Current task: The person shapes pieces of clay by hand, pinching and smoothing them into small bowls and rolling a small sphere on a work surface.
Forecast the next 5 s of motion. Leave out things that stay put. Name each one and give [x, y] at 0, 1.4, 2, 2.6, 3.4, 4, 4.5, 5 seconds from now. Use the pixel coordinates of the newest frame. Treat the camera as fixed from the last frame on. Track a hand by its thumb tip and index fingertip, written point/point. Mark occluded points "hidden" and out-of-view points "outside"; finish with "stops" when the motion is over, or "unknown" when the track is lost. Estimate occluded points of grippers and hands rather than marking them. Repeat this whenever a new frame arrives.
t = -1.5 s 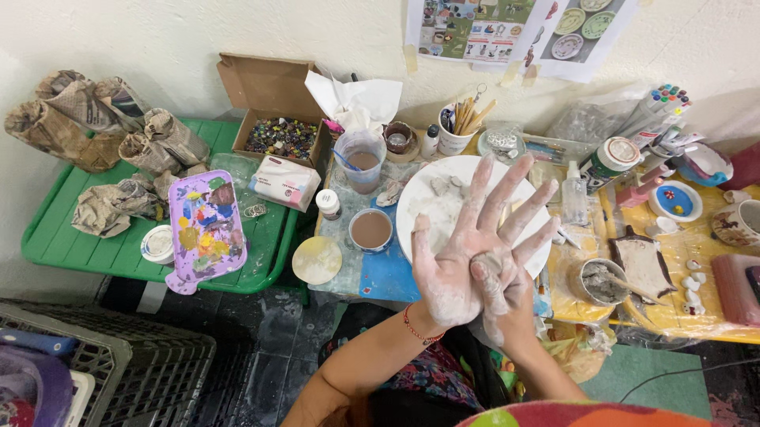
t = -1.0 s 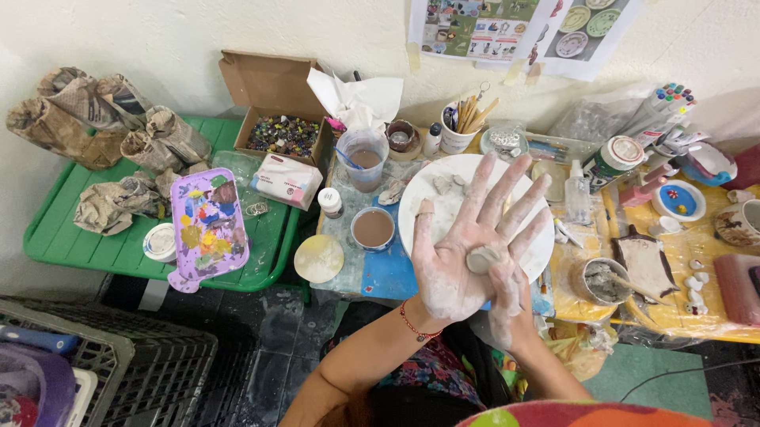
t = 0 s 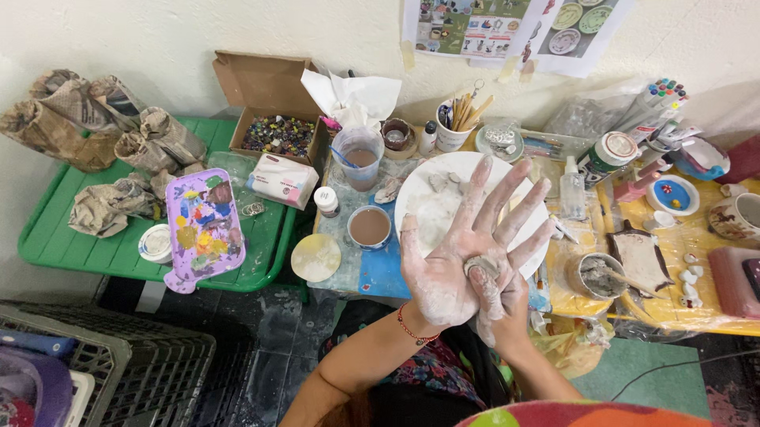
left hand: [403, 211]/[492, 158] [409, 216]/[484, 170] [416, 214]/[476, 172] [434, 215]/[496, 179] [427, 211]/[499, 178] [410, 221]/[490, 183] [421, 216]/[489, 176] [401, 220]/[485, 175]
right hand: [474, 271]/[474, 259] [473, 271]/[470, 254] [492, 276]/[532, 237] [474, 276]/[480, 265] [492, 267]/[519, 244] [479, 265]/[513, 247] [479, 263]/[507, 240] [502, 275]/[523, 225]

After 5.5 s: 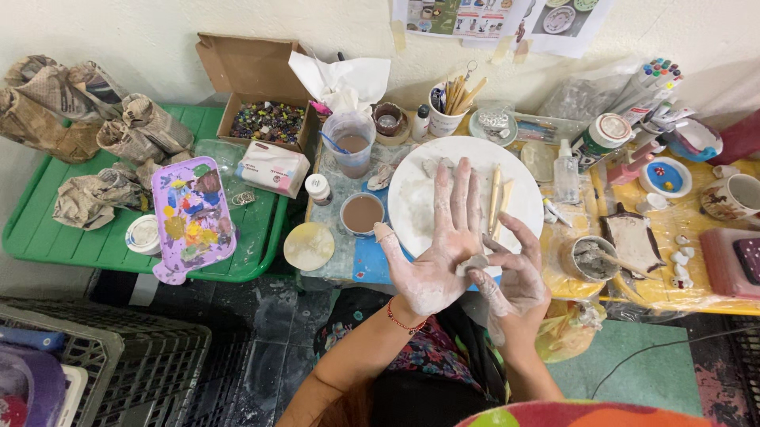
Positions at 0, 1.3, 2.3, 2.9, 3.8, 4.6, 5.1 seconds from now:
small grey clay lump: [474, 264] hidden [478, 212] [492, 224] [498, 239] [490, 233] [490, 233]
small grey clay bowl: hidden [437, 229] [448, 232] [463, 234] [489, 248] stops
left hand: [367, 229]/[447, 162] [285, 221]/[311, 199] [461, 255]/[444, 220] [481, 246]/[472, 217] [474, 231]/[496, 220] [488, 243]/[485, 206] [484, 245]/[483, 210]
right hand: [471, 274]/[481, 264] [351, 212]/[358, 209] [489, 214]/[491, 208] [501, 232]/[509, 221] [514, 241]/[520, 226] [501, 243]/[507, 221] [499, 241]/[504, 220]

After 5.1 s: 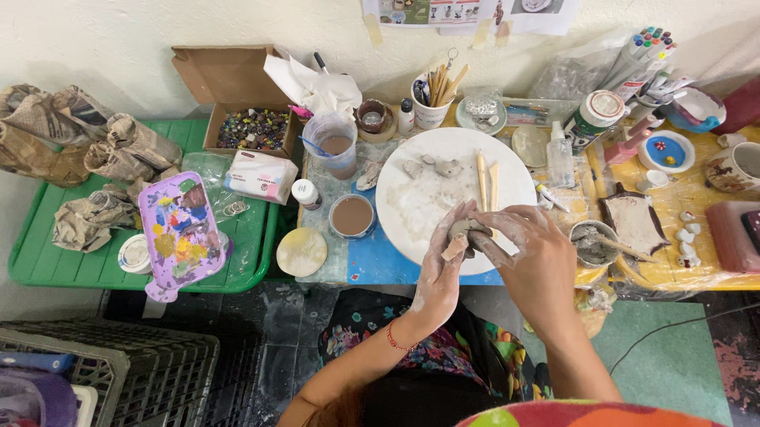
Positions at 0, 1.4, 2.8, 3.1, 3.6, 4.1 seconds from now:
small grey clay lump: [468, 229] [463, 230] [469, 225] [477, 220] [488, 215] [474, 205]
small grey clay bowl: [465, 240] [460, 238] [467, 235] [444, 235] [406, 214] [405, 207]
left hand: [461, 241]/[461, 204] [438, 233]/[452, 211] [447, 231]/[461, 203] [423, 234]/[450, 233] [384, 211]/[401, 194] [385, 209]/[392, 188]
right hand: [476, 237]/[480, 215] [477, 223]/[473, 206] [471, 232]/[471, 213] [481, 225]/[483, 191] [483, 233]/[471, 213] [460, 217]/[462, 213]

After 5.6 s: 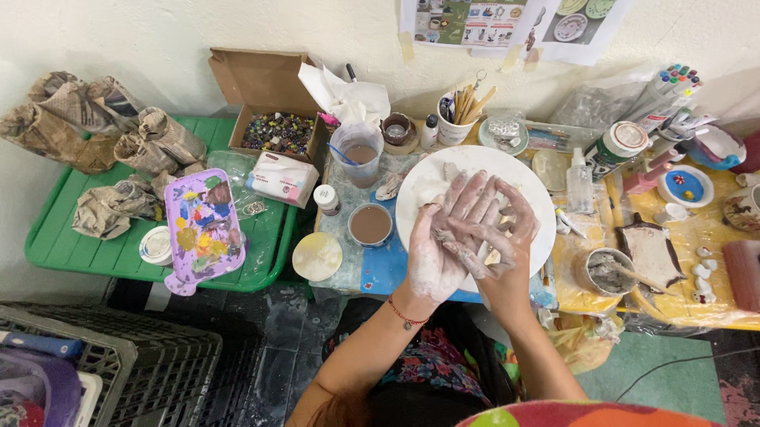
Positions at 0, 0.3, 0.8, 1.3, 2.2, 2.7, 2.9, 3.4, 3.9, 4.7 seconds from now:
small grey clay lump: [449, 234] [448, 248] [445, 260] [448, 259] [450, 268] [445, 272] [448, 277] [457, 271] [449, 277] [466, 261]
left hand: [435, 199]/[466, 171] [431, 212]/[472, 192] [425, 227]/[467, 208] [416, 214]/[483, 192] [418, 214]/[467, 182] [399, 216]/[476, 177] [404, 222]/[486, 183] [434, 228]/[462, 195] [394, 223]/[455, 186] [417, 219]/[453, 197]
right hand: [449, 247]/[455, 221] [449, 252]/[453, 227] [453, 273]/[449, 256] [463, 250]/[449, 242] [452, 268]/[443, 257] [448, 274]/[442, 250] [451, 278]/[444, 264] [464, 283]/[443, 260] [451, 274]/[448, 250] [454, 274]/[450, 247]

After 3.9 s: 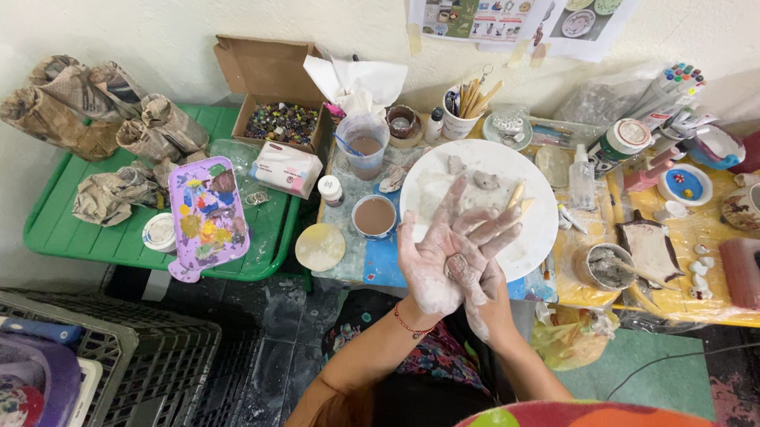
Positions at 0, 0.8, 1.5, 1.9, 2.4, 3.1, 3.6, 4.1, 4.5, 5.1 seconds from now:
small grey clay lump: [456, 266] [473, 251] [459, 261] hidden hidden [462, 266] [462, 261] hidden hidden hidden
left hand: [404, 210]/[465, 175] [425, 208]/[461, 186] [431, 206]/[476, 195] [433, 209]/[477, 194] [433, 210]/[470, 188] [434, 207]/[491, 192] [441, 210]/[490, 203] [404, 214]/[468, 187] [437, 205]/[492, 176] [441, 204]/[486, 168]
right hand: [457, 264]/[455, 241] [461, 264]/[457, 238] [462, 265]/[460, 244] [464, 267]/[460, 249] [459, 262]/[461, 254] [475, 252]/[463, 234] [461, 265]/[459, 245] [449, 223]/[465, 161] [431, 240]/[454, 162] [445, 230]/[504, 167]

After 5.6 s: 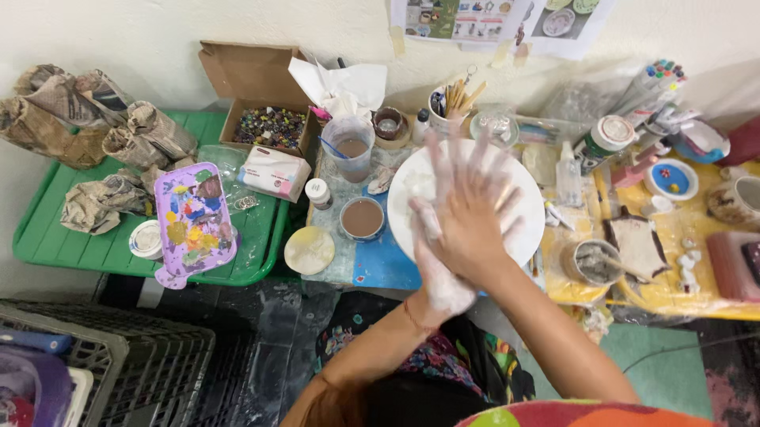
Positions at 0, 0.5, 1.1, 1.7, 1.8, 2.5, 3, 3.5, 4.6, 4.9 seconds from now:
small grey clay lump: hidden [459, 249] hidden hidden hidden [459, 250] [511, 245] [510, 257] [498, 271] [503, 271]
left hand: [414, 203]/[470, 167] [422, 200]/[471, 171] [415, 206]/[481, 192] [412, 207]/[470, 185] [410, 209]/[467, 187] [385, 216]/[431, 161] [431, 211]/[461, 182] [426, 214]/[448, 192] [498, 269]/[490, 272] [501, 261]/[490, 265]
right hand: [420, 192]/[454, 140] [476, 171]/[480, 129] [441, 190]/[461, 154] [461, 191]/[474, 165] [447, 194]/[466, 179] [454, 256]/[466, 239] [539, 237]/[496, 239] [513, 249]/[495, 248] [506, 270]/[494, 270] [511, 275]/[497, 261]

